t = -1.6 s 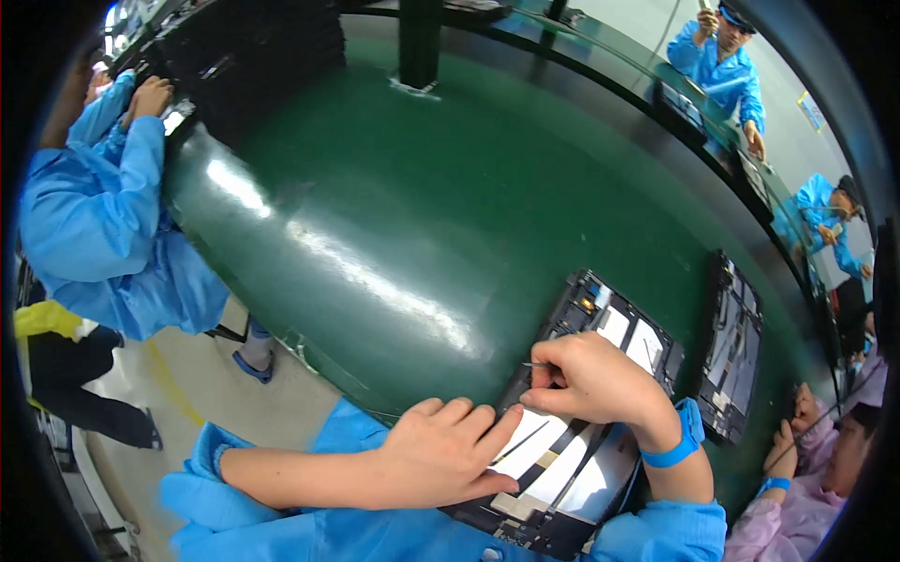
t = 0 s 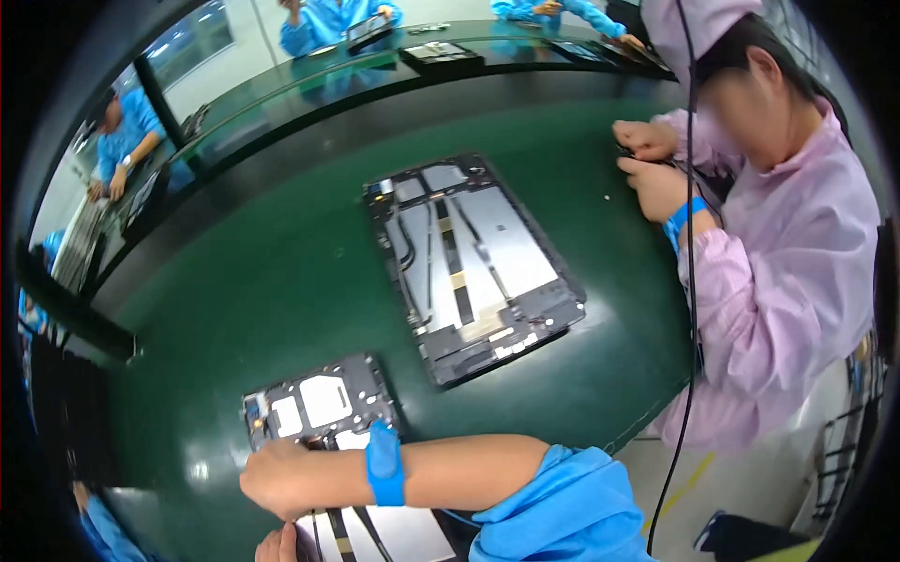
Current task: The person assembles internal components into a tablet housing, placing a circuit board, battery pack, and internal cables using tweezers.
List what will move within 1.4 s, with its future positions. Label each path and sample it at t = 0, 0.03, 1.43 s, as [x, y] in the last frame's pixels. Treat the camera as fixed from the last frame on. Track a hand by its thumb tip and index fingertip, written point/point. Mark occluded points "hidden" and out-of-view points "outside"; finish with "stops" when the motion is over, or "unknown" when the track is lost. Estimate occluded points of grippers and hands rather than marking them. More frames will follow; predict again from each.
thin black antenna cable: [314, 523] [314, 524] [329, 457]
left hand: outside/[288, 523] outside/[288, 522] [327, 526]/[297, 503]
right hand: [297, 505]/[286, 496] [298, 504]/[287, 496] [288, 438]/[293, 425]

